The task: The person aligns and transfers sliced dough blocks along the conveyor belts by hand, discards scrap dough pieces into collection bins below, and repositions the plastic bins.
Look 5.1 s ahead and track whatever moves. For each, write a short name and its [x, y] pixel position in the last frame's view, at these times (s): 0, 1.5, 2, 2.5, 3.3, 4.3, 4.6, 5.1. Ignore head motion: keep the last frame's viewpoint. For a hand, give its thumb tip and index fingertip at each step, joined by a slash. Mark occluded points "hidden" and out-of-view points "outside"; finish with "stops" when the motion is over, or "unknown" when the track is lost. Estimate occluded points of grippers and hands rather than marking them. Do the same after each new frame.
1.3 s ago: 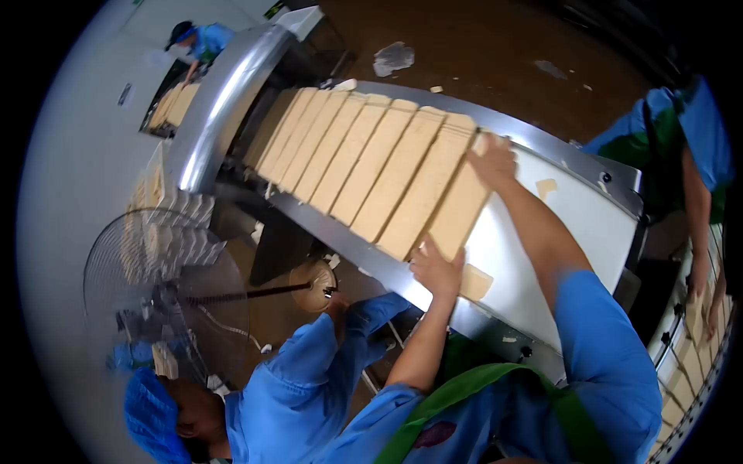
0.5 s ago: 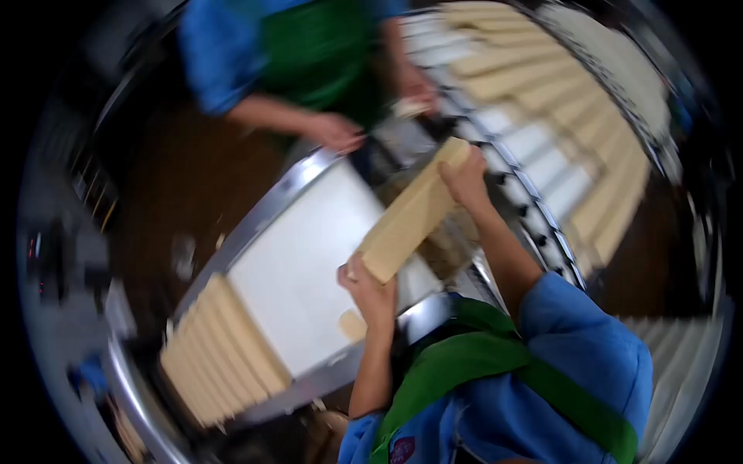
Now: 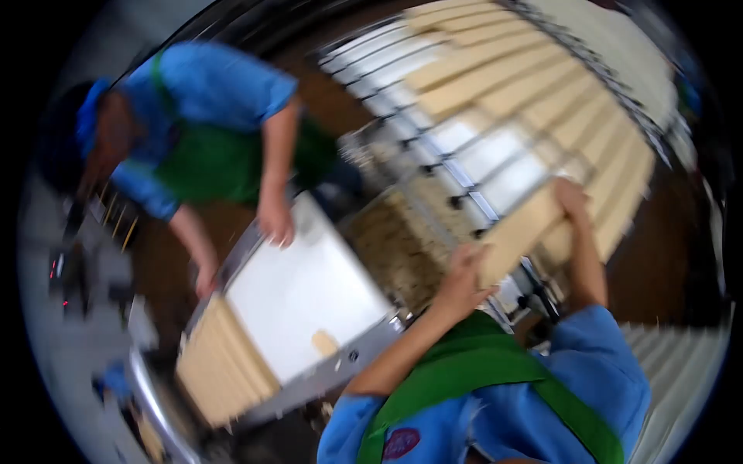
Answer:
long dough block: [522, 232] hidden hidden hidden hidden [576, 176] stops
long dough block: hidden [239, 353] [239, 353] [239, 353] [238, 352] [313, 276] [445, 219] [512, 186]
left hand: [491, 288]/[488, 244] [328, 343]/[312, 359] [375, 293]/[381, 284] [283, 381]/[262, 392] [273, 372]/[254, 382] [315, 324]/[285, 310] [408, 271]/[380, 235] [475, 230]/[466, 192]
right hand: [551, 182]/[561, 182] [431, 293]/[422, 272] [387, 271]/[381, 281] [321, 277]/[322, 271] [215, 325]/[208, 305] [337, 227]/[369, 203] [497, 164]/[525, 167] [544, 139]/[552, 147]

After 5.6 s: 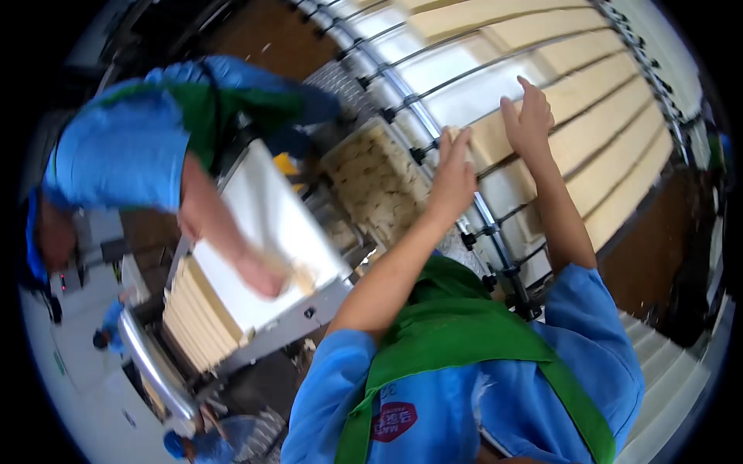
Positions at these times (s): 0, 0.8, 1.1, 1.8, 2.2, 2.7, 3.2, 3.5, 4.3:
dough scrap: hidden [247, 338] [241, 307] [292, 289] [368, 198] hidden hidden hidden hidden
left hand: [468, 165]/[465, 131] [325, 273]/[303, 265] [246, 299]/[244, 297] [295, 293]/[293, 284] [311, 244]/[291, 238] [305, 260]/[283, 258] [305, 263]/[283, 259] stops
right hand: [506, 101]/[517, 80] [477, 240]/[493, 214] [456, 314]/[467, 299] [404, 274]/[399, 259] [445, 206]/[448, 181] [435, 210]/[446, 182] [427, 214]/[445, 186] stops

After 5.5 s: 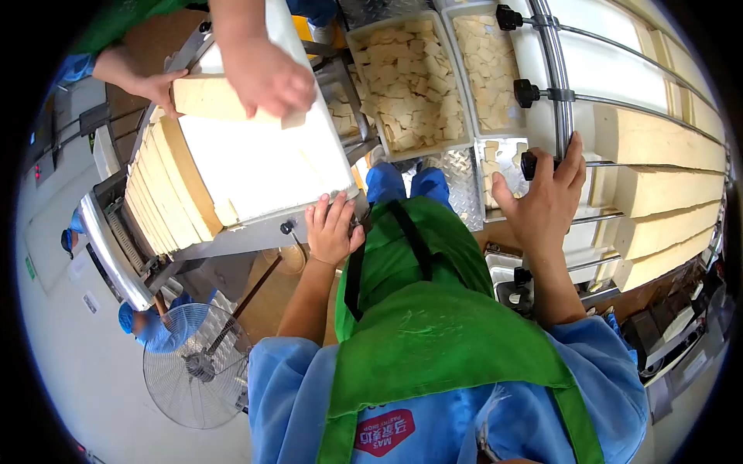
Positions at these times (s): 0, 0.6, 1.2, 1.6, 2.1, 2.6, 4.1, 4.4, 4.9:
long dough block: [189, 176] [189, 176] [189, 176] [189, 176] [189, 176] [209, 147] [578, 57] [583, 56] [601, 64]
dough scrap: hidden hidden hidden hidden hidden hidden [564, 67] [595, 76] [628, 90]
left hand: [357, 223]/[350, 200] [356, 225]/[349, 202] [353, 224]/[347, 203] [354, 228]/[350, 209] [226, 221]/[206, 234] [227, 218]/[207, 220] [571, 95]/[589, 39] [596, 92]/[618, 55] [615, 94]/[640, 76]
right hand: [500, 174]/[538, 153] [496, 176]/[536, 152] [497, 175]/[531, 153] [501, 173]/[531, 151] [376, 151]/[384, 119] [199, 84]/[181, 73] [677, 80]/[674, 89] [686, 87]/[686, 98] unknown

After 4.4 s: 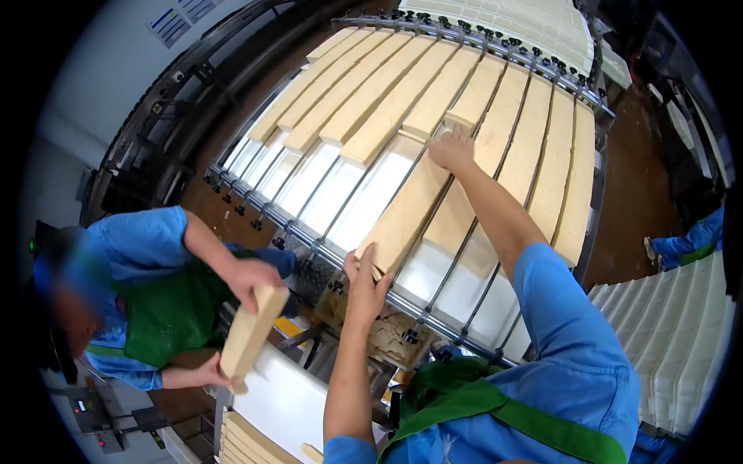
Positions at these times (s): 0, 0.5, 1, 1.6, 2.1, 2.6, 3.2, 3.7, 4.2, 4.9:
long dough block: [406, 212] [422, 192] [460, 133] [460, 133] [460, 133] [460, 133] [460, 133] [460, 133] [460, 133] hidden
long dough block: hidden hidden [249, 459] [250, 463] [256, 458] [272, 386] [348, 221] [364, 198] [380, 169] hidden
dough scrap: [376, 274] [403, 238] [326, 355] hidden hidden hidden hidden hidden hidden hidden
dough scrap: hidden hidden hidden hidden hidden hidden [316, 279] [333, 243] [329, 361] hidden
left hand: [387, 275]/[371, 246] [402, 251]/[397, 221] [335, 370]/[303, 364] [308, 461]/outside [311, 454]/[294, 460] [312, 406]/[280, 399] [329, 288]/[304, 257] [330, 253]/[318, 232] [346, 362]/[317, 356] outside
right hand: [433, 137]/[448, 133] [427, 141]/[438, 126] [338, 250]/[333, 227] [248, 424]/[234, 407] [241, 416]/[229, 392] [290, 317]/[311, 283] [387, 150]/[405, 146] [361, 189]/[371, 160] [342, 219]/[343, 209] [298, 392]/[283, 385]

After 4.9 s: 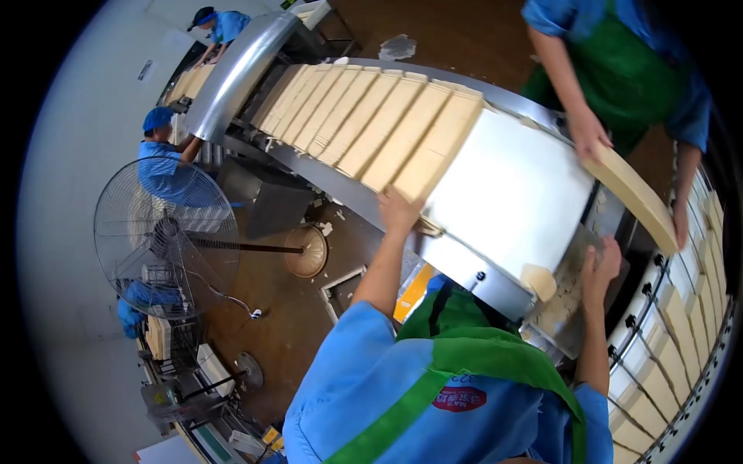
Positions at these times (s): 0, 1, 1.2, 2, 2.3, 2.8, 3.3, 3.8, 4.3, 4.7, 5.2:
long dough block: [441, 145] [483, 170] [534, 204] [567, 434] [570, 434] [589, 441] [596, 440] stops
long dough block: hidden hidden hidden hidden hidden [485, 173] [485, 173] [485, 173] [471, 155] [468, 155] [563, 223]
dough scrap: hidden hidden hidden [537, 429] [547, 434] [555, 431] [594, 301] hidden hidden hidden hidden
dough scrap: hidden [491, 257] [491, 257] [491, 257] [491, 257] [491, 257] [528, 260] [560, 262] hidden hidden hidden
left hand: [420, 202]/[387, 186] [450, 215]/[430, 184] [492, 233]/[481, 197] [535, 425]/[541, 442] [544, 436]/[555, 445] [558, 427]/[563, 430] [540, 306]/[561, 274] [543, 267]/[549, 237] [441, 226]/[414, 196] [449, 224]/[425, 193] [504, 250]/[501, 217]
right hand: [593, 249]/[604, 236] [501, 129]/[532, 119] [560, 165]/[593, 172] [599, 444]/[590, 446] [600, 442]/[594, 443] [574, 443]/[584, 442] [567, 429]/[572, 425] [586, 329]/[593, 322] [502, 168]/[524, 155] [475, 116]/[498, 107] [583, 206]/[613, 222]

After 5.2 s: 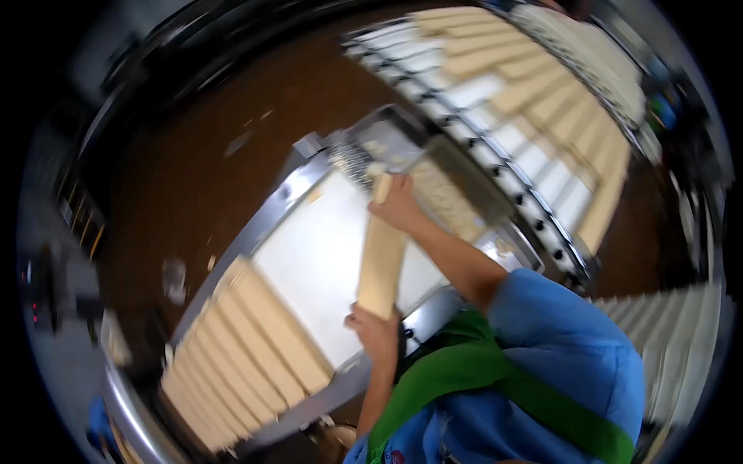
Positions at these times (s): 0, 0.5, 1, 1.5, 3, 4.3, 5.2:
long dough block: [382, 249] [585, 214] [600, 194] [614, 174] [576, 193] hidden hidden
long dough block: [282, 322] [282, 322] [282, 322] [282, 322] [318, 289] [461, 95] hidden
dough scrap: hidden [551, 259] [571, 238] [542, 220] hidden hidden hidden
left hand: [391, 309]/[358, 303] [550, 270]/[555, 233] [572, 243]/[573, 217] [540, 227]/[534, 197] [367, 330]/[328, 347] [452, 105]/[446, 83] [381, 307]/[345, 331]
right hand: [371, 206]/[396, 172] [582, 189]/[586, 195] [585, 175]/[589, 173] [570, 225]/[577, 209] [265, 266]/[259, 238] [489, 77]/[500, 74] [428, 176]/[421, 170]

